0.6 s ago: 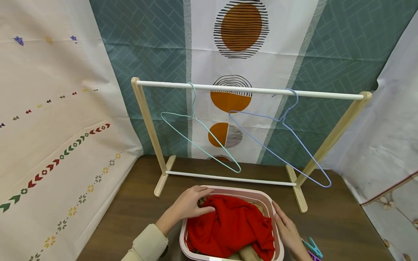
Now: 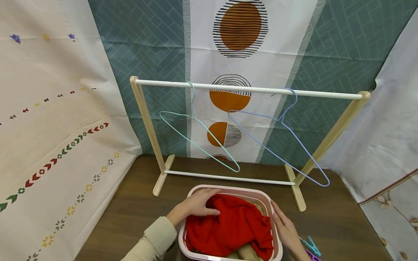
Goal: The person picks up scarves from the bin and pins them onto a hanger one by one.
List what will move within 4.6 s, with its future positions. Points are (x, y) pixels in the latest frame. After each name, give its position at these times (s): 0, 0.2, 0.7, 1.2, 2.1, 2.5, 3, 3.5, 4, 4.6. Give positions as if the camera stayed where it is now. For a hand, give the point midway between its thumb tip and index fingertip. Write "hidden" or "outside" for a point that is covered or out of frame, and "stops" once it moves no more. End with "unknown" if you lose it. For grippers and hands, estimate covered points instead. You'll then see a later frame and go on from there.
red scarf: (228, 225) (228, 225) (228, 225) (228, 225) (227, 226) (227, 228) (227, 227) (224, 225) (218, 220) (208, 208)
left hand: (219, 202) (218, 205) (217, 209) (217, 201) (211, 204) (219, 211) (223, 206) (219, 198) (212, 189) (199, 168)

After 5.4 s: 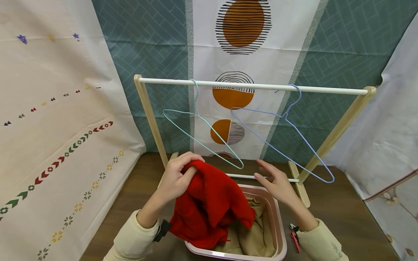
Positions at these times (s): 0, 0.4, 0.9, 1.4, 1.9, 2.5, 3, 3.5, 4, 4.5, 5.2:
red scarf: (209, 204) (210, 205) (210, 205) (209, 206) (209, 206) (206, 212) (209, 204) (210, 189) (214, 178) (216, 179) (214, 183)
mint green wire hanger: (201, 128) (201, 128) (201, 129) (201, 130) (211, 131) (223, 136) (226, 137) (224, 138) (222, 137) (215, 152) (216, 154)
left hand: (199, 165) (200, 165) (202, 166) (200, 168) (202, 164) (202, 176) (207, 162) (212, 139) (221, 123) (228, 118) (218, 130)
right hand: (255, 168) (237, 156) (225, 150) (225, 149) (240, 150) (255, 159) (262, 164) (267, 170) (266, 177) (264, 188) (272, 187)

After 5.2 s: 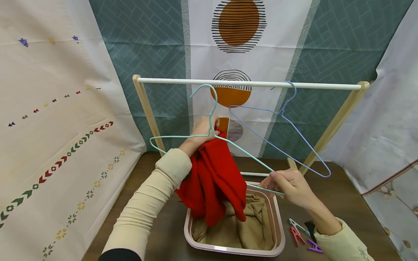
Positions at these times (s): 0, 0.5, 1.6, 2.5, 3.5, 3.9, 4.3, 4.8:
red scarf: (212, 180) (212, 194) (211, 187) (208, 193) (204, 190) (203, 180) (205, 184) (207, 186)
mint green wire hanger: (212, 150) (214, 154) (208, 160) (215, 154) (211, 156) (210, 152) (211, 150) (215, 145)
left hand: (215, 128) (228, 155) (212, 128) (217, 156) (217, 160) (215, 134) (223, 138) (204, 148)

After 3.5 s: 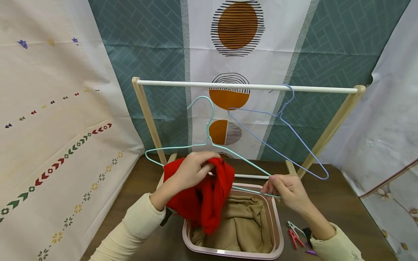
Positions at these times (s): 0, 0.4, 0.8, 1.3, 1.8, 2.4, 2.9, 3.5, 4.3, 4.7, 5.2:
red scarf: (202, 192) (201, 182) (204, 186) (206, 188) (207, 183) (210, 183) (210, 181) (211, 183) (211, 185) (210, 186) (205, 188)
mint green wire hanger: (210, 158) (209, 154) (210, 151) (214, 147) (216, 144) (223, 140) (222, 144) (218, 146) (220, 148) (218, 151) (228, 144)
left hand: (216, 162) (214, 136) (222, 140) (203, 150) (192, 173) (190, 172) (181, 162) (187, 158) (183, 160) (181, 161) (162, 168)
right hand: (270, 186) (269, 185) (270, 183) (274, 180) (276, 177) (279, 173) (281, 175) (273, 178) (275, 186) (269, 184) (278, 178)

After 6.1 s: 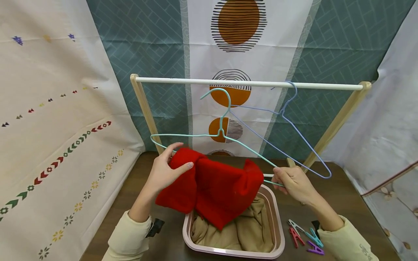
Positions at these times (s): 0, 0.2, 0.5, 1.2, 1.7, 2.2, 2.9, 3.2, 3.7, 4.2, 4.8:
red scarf: (209, 187) (209, 187) (204, 184) (208, 188) (207, 190) (205, 194) (199, 191) (198, 194) (204, 198) (208, 196) (211, 192)
mint green wire hanger: (219, 148) (219, 148) (223, 147) (220, 149) (219, 150) (217, 154) (211, 154) (207, 156) (206, 156) (212, 152) (216, 148)
left hand: (185, 154) (184, 156) (169, 146) (185, 161) (184, 164) (191, 173) (242, 185) (242, 178) (248, 168) (242, 177) (158, 160)
right hand: (276, 180) (275, 179) (280, 181) (281, 180) (282, 181) (281, 180) (273, 180) (269, 180) (270, 178) (276, 173) (276, 169)

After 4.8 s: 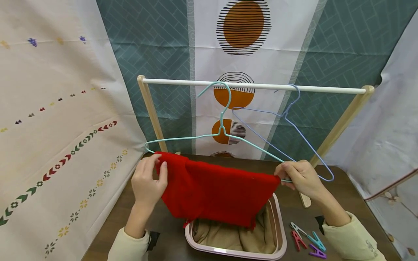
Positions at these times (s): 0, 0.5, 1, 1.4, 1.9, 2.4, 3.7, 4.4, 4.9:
red scarf: (214, 191) (214, 191) (217, 191) (218, 187) (221, 181) (226, 184) (232, 200) stops
mint green wire hanger: (220, 148) (222, 149) (229, 146) (234, 143) (235, 134) (237, 137) (237, 152) (238, 153) (238, 156)
left hand: (163, 159) (162, 157) (156, 153) (156, 149) (162, 158) (167, 163) (167, 169) (169, 167) (170, 164)
right hand: (279, 170) (271, 179) (285, 185) (291, 170) (296, 160) (300, 159) (299, 178) (293, 171) (305, 178)

